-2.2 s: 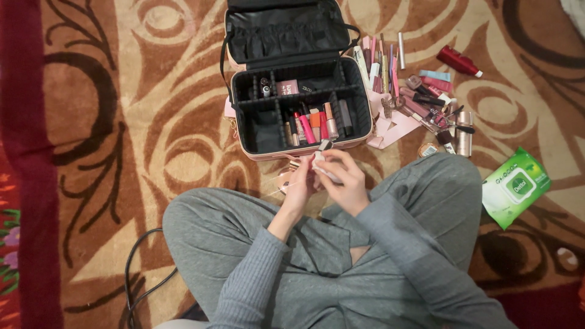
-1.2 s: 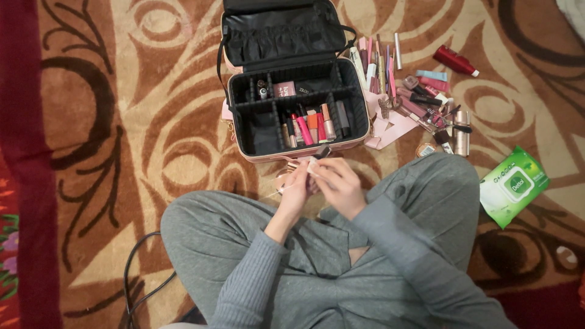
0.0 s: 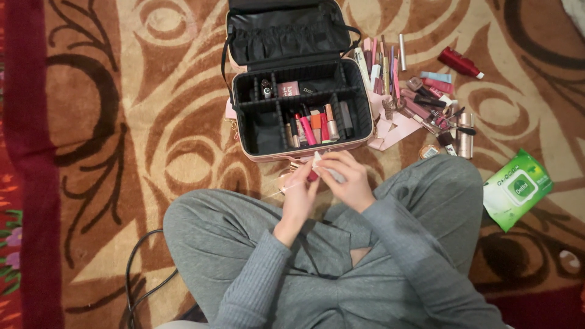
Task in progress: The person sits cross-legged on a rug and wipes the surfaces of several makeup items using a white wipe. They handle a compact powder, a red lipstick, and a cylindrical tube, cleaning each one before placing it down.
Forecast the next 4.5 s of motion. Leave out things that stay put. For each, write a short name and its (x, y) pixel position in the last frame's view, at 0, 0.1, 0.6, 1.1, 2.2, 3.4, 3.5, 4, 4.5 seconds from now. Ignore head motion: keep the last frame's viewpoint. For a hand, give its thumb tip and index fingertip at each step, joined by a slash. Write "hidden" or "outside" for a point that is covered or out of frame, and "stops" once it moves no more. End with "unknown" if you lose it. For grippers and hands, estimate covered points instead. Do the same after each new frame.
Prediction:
white wipe: (324, 167) (332, 162) (322, 168) (328, 174) (342, 162) (341, 162) (338, 164) (343, 158) (330, 178)
left hand: (318, 177)/(317, 159) (318, 175)/(317, 153) (314, 177)/(316, 157) (317, 178)/(320, 162) (325, 173)/(308, 150) (324, 177)/(303, 146) (321, 175)/(296, 147) (322, 173)/(312, 165) (319, 175)/(319, 162)
right hand: (319, 168)/(317, 164) (326, 160)/(324, 154) (318, 173)/(315, 169) (321, 173)/(318, 171) (333, 158)/(336, 151) (336, 154)/(335, 149) (333, 155)/(332, 150) (333, 158)/(339, 148) (320, 175)/(318, 170)

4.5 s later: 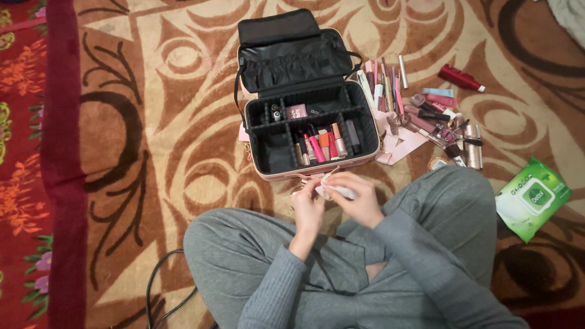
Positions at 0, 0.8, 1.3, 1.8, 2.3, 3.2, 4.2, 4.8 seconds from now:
red lipstick with dark cap: (316, 187) (324, 185) (329, 185) (326, 183) (306, 179) (317, 180) (314, 179) (320, 180)
white wipe: (336, 192) (341, 181) (345, 182) (342, 185) (327, 196) (333, 193) stops
left hand: (326, 190)/(326, 178) (331, 182)/(329, 176) (335, 186)/(329, 178) (328, 183)/(324, 178) (309, 179)/(309, 175) (316, 183)/(314, 179) (313, 180)/(309, 178) (320, 181)/(318, 177)
right hand: (326, 190)/(324, 185) (329, 182)/(334, 173) (335, 178)/(336, 171) (332, 183)/(330, 176) (321, 196)/(315, 190) (325, 189)/(321, 184) stops

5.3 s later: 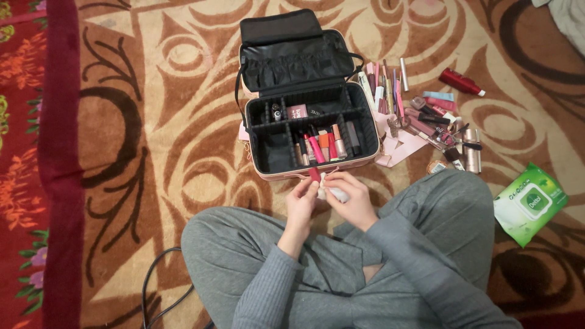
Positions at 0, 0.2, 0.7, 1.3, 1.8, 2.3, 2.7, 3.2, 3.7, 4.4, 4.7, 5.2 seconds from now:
red lipstick with dark cap: (316, 179) (329, 187) (321, 180) (325, 185) (318, 179) (323, 182) (320, 179) (320, 179) (322, 182) (324, 181) (327, 186) (324, 179)
white wipe: (334, 193) (344, 183) (339, 191) (341, 186) (336, 190) (341, 187) (336, 190) (331, 199) (329, 206) (330, 203) (347, 183) (330, 200)
left hand: (317, 178)/(313, 174) (333, 186)/(331, 182) (323, 181)/(322, 178) (331, 184)/(333, 181) (319, 180)/(319, 173) (323, 182)/(323, 176) (318, 179)/(317, 175) (314, 180)/(316, 175) (313, 181)/(315, 178) (318, 181)/(321, 180) (322, 182)/(324, 181) (317, 180)/(320, 178)
right hand: (325, 190)/(322, 185) (335, 179)/(333, 175) (328, 187)/(327, 183) (331, 185)/(327, 175) (331, 187)/(326, 180) (333, 187)/(329, 177) (328, 192)/(324, 183) (322, 201)/(319, 192) (320, 207)/(316, 199) (321, 203)/(319, 194) (335, 181)/(336, 173) (321, 200)/(318, 192)

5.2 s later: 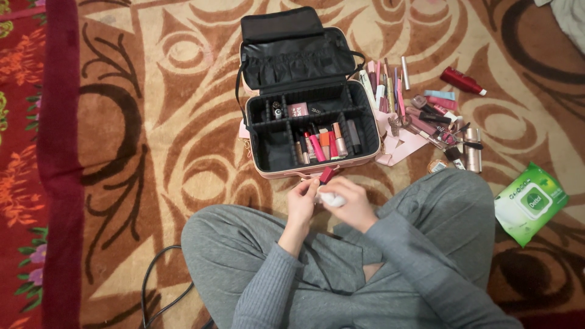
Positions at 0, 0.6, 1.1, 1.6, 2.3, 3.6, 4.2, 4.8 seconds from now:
red lipstick with dark cap: (324, 178) (325, 180) (322, 179) (326, 179) (332, 187) (321, 180) (307, 176) (316, 179)
white wipe: (331, 199) (330, 202) (329, 203) (340, 187) (349, 176) (340, 190) (332, 194) (337, 190)
left hand: (318, 178)/(320, 177) (316, 181)/(319, 180) (314, 181)/(315, 181) (322, 183)/(324, 181) (327, 183)/(330, 179) (324, 181)/(320, 174) (311, 178)/(306, 175) (318, 181)/(313, 174)
right hand: (322, 199)/(319, 191) (320, 202)/(319, 194) (318, 205)/(317, 196) (329, 187)/(331, 180) (345, 170)/(345, 163) (329, 189)/(327, 184) stops

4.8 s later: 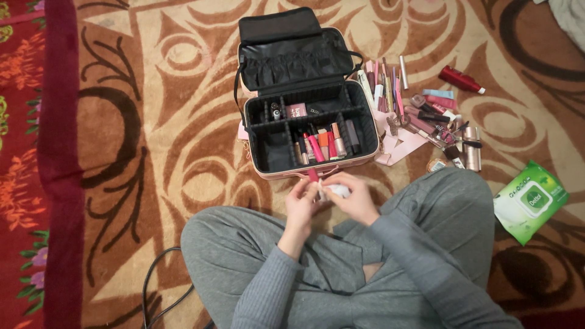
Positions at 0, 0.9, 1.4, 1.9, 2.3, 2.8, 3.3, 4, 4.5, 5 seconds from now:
red lipstick with dark cap: (314, 179) (316, 179) (312, 179) (327, 189) (318, 181) (316, 182) (325, 186) (321, 180) (327, 183) (316, 179)
white wipe: (335, 190) (335, 192) (333, 193) (346, 184) (335, 193) (336, 191) (344, 185) (341, 190) (346, 182) (337, 190)
left hand: (317, 181)/(312, 174) (315, 181)/(312, 176) (315, 183)/(312, 178) (329, 189)/(326, 185) (317, 183)/(315, 180) (317, 183)/(315, 182) (328, 187)/(325, 184) (329, 183)/(325, 180) (332, 185)/(332, 182) (318, 179)/(317, 177)
right hand: (324, 191)/(322, 186) (324, 192)/(322, 187) (323, 195)/(322, 189) (333, 183)/(333, 177) (325, 194)/(324, 189) (325, 192)/(324, 188) (332, 186)/(332, 181) (329, 190)/(327, 185) (333, 178)/(335, 172) (323, 189)/(322, 183)

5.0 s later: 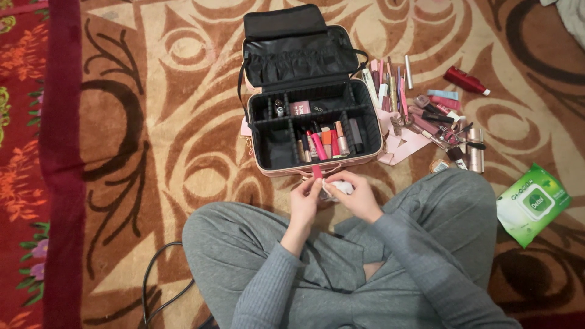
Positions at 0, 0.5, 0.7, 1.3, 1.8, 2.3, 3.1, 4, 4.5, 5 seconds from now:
red lipstick with dark cap: (318, 177) (318, 179) (318, 177) (322, 178) (317, 176) (330, 183) hidden (331, 210) stops
white wipe: (339, 188) (338, 187) (338, 188) (343, 188) (337, 192) (353, 175) (376, 165) (450, 120) hidden hidden
left hand: (320, 177)/(320, 175) (319, 177)/(318, 173) (320, 178)/(317, 173) (322, 179)/(319, 174) (316, 176)/(314, 171) (329, 181)/(329, 178) (347, 217)/(344, 209) (357, 236)/(353, 230) stops
right hand: (326, 187)/(325, 181) (326, 188)/(323, 180) (328, 189)/(325, 181) (329, 188)/(327, 183) (324, 194)/(323, 188) (347, 172)/(348, 164) (382, 150)/(383, 151) (424, 138)/(429, 124) (458, 135)/(473, 138) (461, 136)/(475, 144)

